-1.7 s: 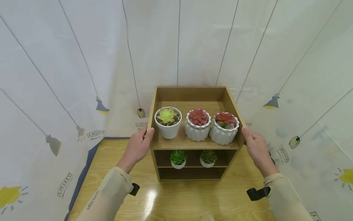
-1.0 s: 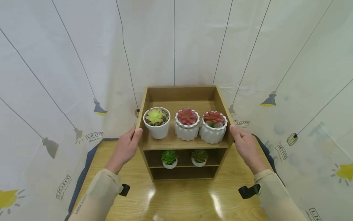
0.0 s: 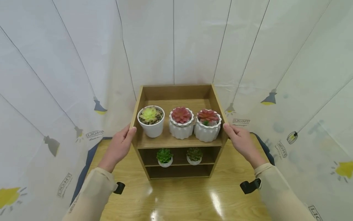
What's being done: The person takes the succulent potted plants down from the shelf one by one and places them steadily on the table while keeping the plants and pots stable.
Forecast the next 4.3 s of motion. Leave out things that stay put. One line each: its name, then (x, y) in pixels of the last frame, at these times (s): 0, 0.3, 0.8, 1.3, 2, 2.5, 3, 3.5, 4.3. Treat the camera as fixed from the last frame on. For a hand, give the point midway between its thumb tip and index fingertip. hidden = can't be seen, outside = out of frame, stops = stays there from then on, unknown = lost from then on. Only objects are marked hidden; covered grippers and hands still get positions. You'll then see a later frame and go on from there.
left hand: (137, 123) (138, 123) (137, 122) (140, 119) (147, 113) (153, 115) (155, 115) unknown

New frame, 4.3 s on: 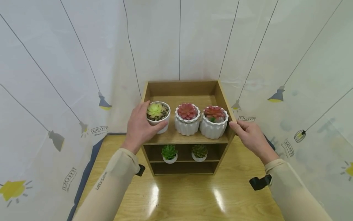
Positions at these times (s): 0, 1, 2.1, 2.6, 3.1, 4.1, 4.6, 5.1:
yellow-green succulent in smooth white pot: (158, 117) (158, 118) (154, 128) (152, 134) (151, 142) (151, 155) (150, 161) (150, 164)
left hand: (160, 112) (160, 114) (158, 126) (156, 132) (154, 140) (154, 153) (154, 158) (153, 161)

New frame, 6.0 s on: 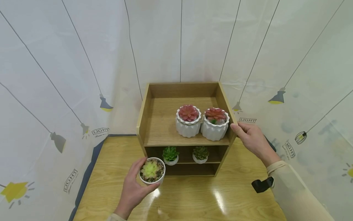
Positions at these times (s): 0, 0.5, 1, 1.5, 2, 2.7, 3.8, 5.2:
yellow-green succulent in smooth white pot: (152, 171) (152, 175) (153, 177) (154, 179) (156, 180) stops
left hand: (155, 167) (155, 170) (156, 172) (157, 174) (158, 176) (158, 178) (156, 180) (158, 173)

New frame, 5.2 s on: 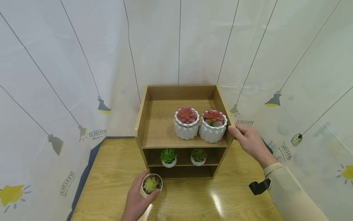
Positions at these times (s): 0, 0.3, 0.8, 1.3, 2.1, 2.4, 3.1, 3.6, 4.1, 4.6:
left hand: (156, 175) (157, 171) (161, 163) (166, 155) (172, 141) (175, 135) (179, 126) (181, 120) (185, 118) (188, 117)

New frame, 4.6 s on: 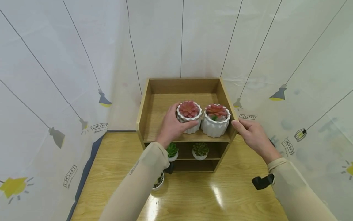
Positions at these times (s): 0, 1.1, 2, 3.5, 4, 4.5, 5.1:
pink-red succulent in ribbed white pot with twine: (189, 117) (186, 120) (182, 125) (177, 130) (176, 131) (176, 132) (174, 136)
left hand: (190, 112) (188, 117) (184, 121) (179, 126) (178, 128) (178, 129) (178, 134)

